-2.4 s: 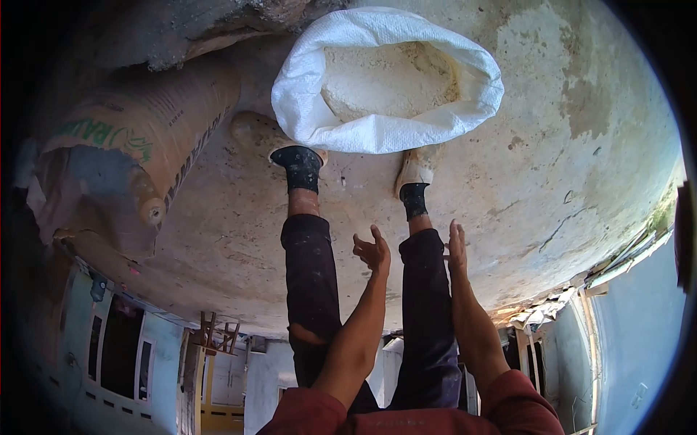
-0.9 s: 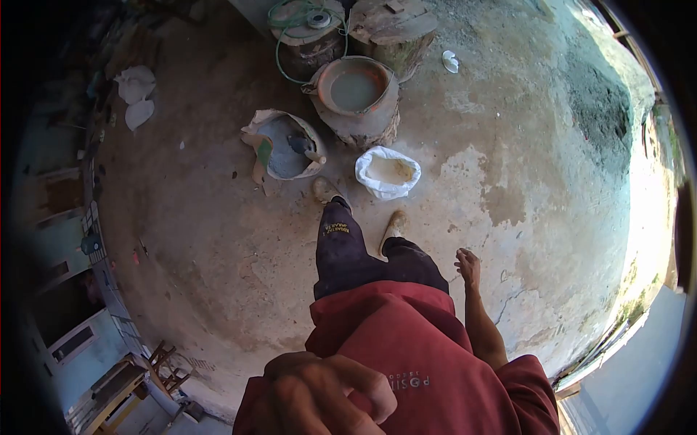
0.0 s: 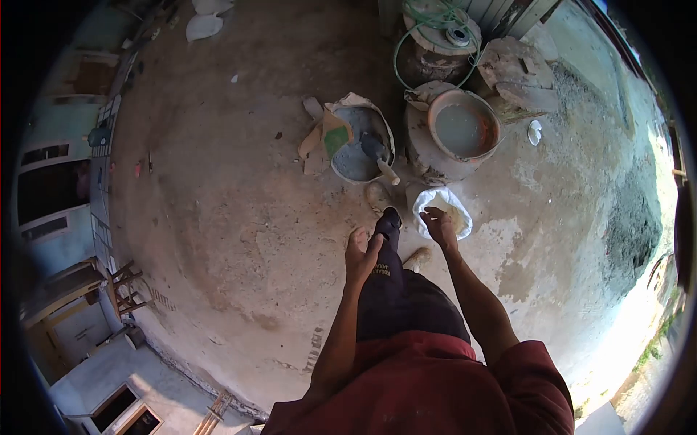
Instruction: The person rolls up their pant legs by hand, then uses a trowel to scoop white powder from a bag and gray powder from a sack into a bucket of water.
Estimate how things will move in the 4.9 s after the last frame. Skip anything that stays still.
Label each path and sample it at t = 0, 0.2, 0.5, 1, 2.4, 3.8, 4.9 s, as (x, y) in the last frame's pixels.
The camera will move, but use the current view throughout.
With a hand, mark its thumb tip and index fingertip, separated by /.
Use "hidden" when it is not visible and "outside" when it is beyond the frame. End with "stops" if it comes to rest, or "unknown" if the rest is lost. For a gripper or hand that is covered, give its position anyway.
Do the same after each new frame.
metal trowel with pale handle: (378, 157) (378, 157) (374, 152) (370, 156) (374, 155) (466, 138) (474, 142)
left hand: (383, 239)/(365, 223) (404, 264)/(379, 239) (401, 257)/(380, 240) (393, 243)/(374, 234) stops
right hand: (421, 212)/(426, 206) (390, 175)/(401, 167) (378, 168)/(387, 158) (370, 165)/(374, 159) (384, 174)/(386, 166) (468, 161)/(466, 161) (475, 161)/(478, 152)

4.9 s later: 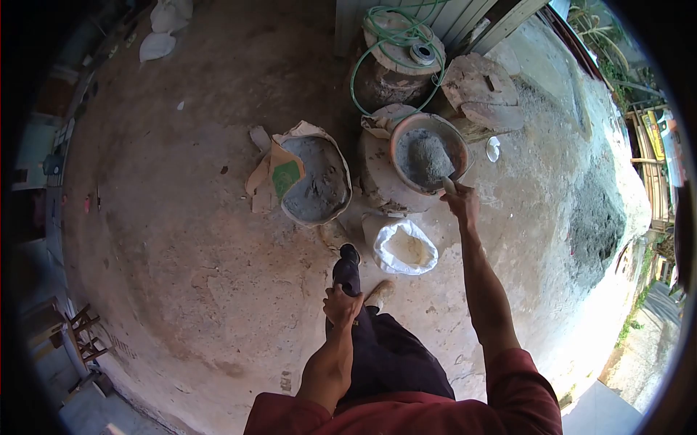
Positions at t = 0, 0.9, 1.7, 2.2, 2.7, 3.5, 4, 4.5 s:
metal trowel with pale handle: (442, 172) (462, 161) (457, 163) (479, 219) (429, 255) (431, 252) (427, 246) (416, 250)
left hand: (359, 293)/(339, 284) (359, 292)/(339, 282) (286, 173)/(274, 168) (270, 174)/(265, 175) (388, 254)/(384, 275) (390, 251)/(383, 241) (404, 219)/(402, 218) (391, 256)/(371, 255)
right hand: (444, 192)/(446, 182) (467, 195)/(469, 177) (451, 202)/(466, 186) (471, 248)/(479, 239) (439, 275)/(439, 264) (443, 268)/(441, 262) (431, 258)/(430, 259) (422, 258)/(422, 257)

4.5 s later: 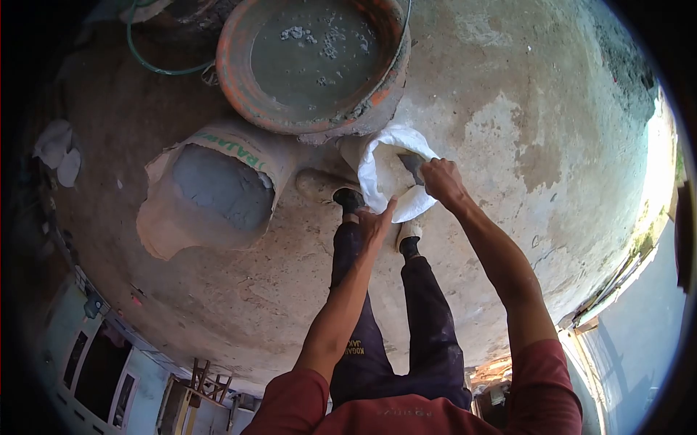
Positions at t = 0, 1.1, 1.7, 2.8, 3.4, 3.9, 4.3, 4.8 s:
metal trowel with pale handle: (417, 169) (405, 179) (400, 181) (400, 176) (422, 191) (431, 197) (441, 213) (415, 169)
left hand: (386, 194)/(363, 201) (385, 209)/(379, 226) (371, 183)/(357, 192) (357, 222)/(354, 223) (388, 293)/(355, 277) (394, 286)/(367, 275) (389, 282)/(359, 273) (331, 303)/(322, 295)
right hand: (431, 176)/(430, 174) (411, 197)/(411, 182) (405, 198)/(406, 183) (421, 200)/(421, 181) (444, 220)/(444, 199) (455, 229)/(455, 207) (469, 247)/(469, 217) (481, 227)/(470, 173)

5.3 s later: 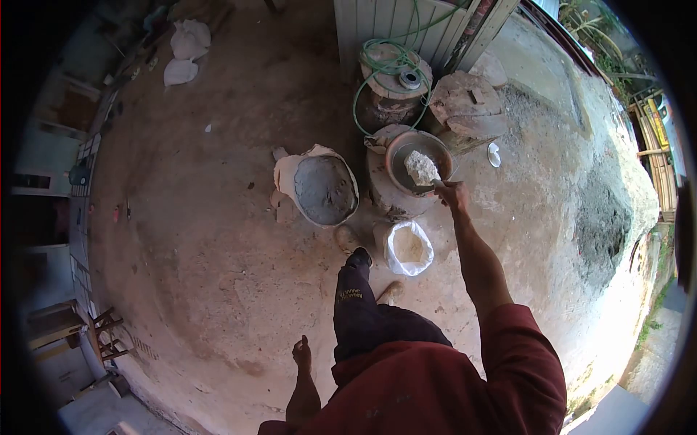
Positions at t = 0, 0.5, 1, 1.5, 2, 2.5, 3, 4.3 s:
metal trowel with pale handle: (430, 176) (430, 181) (442, 167) (438, 166) (449, 179) (397, 198) (343, 198) (327, 200)
left hand: (304, 332)/(303, 337) (310, 320)/(309, 323) (309, 321)/(310, 324) (315, 316)/(314, 320) (315, 307)/(316, 310) (332, 275)/(310, 269) (333, 286)/(305, 276) (335, 287)/(311, 276)
right hand: (437, 182)/(436, 187) (441, 177)/(445, 179) (445, 165)/(448, 159) (444, 173)/(444, 170) (450, 203)/(448, 197) (404, 226)/(406, 211) (343, 210)/(349, 204) (325, 203)/(327, 197)

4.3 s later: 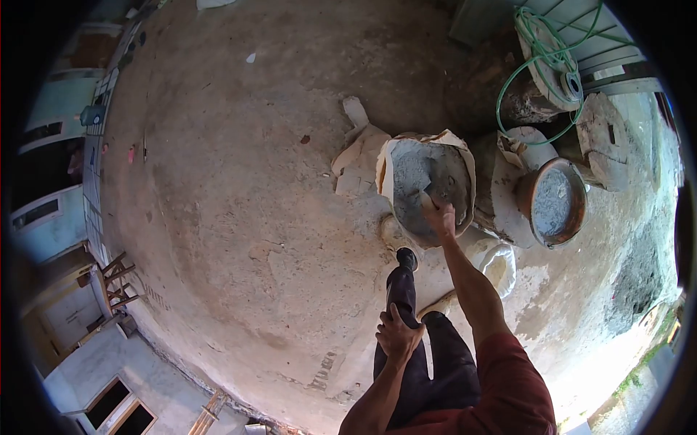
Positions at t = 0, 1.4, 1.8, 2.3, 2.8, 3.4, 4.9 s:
metal trowel with pale handle: (427, 200) (453, 205) (470, 217) (555, 245) (578, 238) (579, 234) (585, 213)
left hand: (419, 324)/(390, 303) (426, 322)/(396, 307) (425, 325)/(396, 310) (427, 326)/(399, 311) stops
right hand: (424, 205)/(427, 195) (465, 232)/(463, 218) (485, 249)/(483, 232) (556, 275)/(555, 257) (582, 257)/(579, 254) (584, 249)/(584, 251) (594, 228)/(596, 218)

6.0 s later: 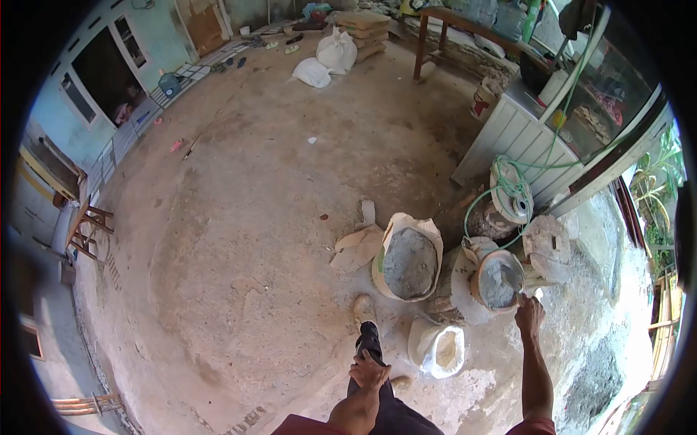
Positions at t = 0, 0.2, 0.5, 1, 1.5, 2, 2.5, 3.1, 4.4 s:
metal trowel with pale handle: (516, 288) (518, 286) (517, 290) (433, 283) (405, 283) (399, 283) (403, 282) (416, 274) (512, 296)
left hand: (387, 364)/(363, 348) (387, 365)/(363, 349) (384, 365)/(364, 348) (381, 361)/(360, 344) (382, 355)/(359, 337) stops
right hand: (522, 305)/(523, 292) (516, 311)/(523, 298) (515, 310)/(521, 302) (443, 300)/(444, 292) (407, 293)/(409, 292) (398, 284)/(399, 286) (404, 285)/(402, 284) (426, 289)/(424, 285) (518, 311)/(515, 309)

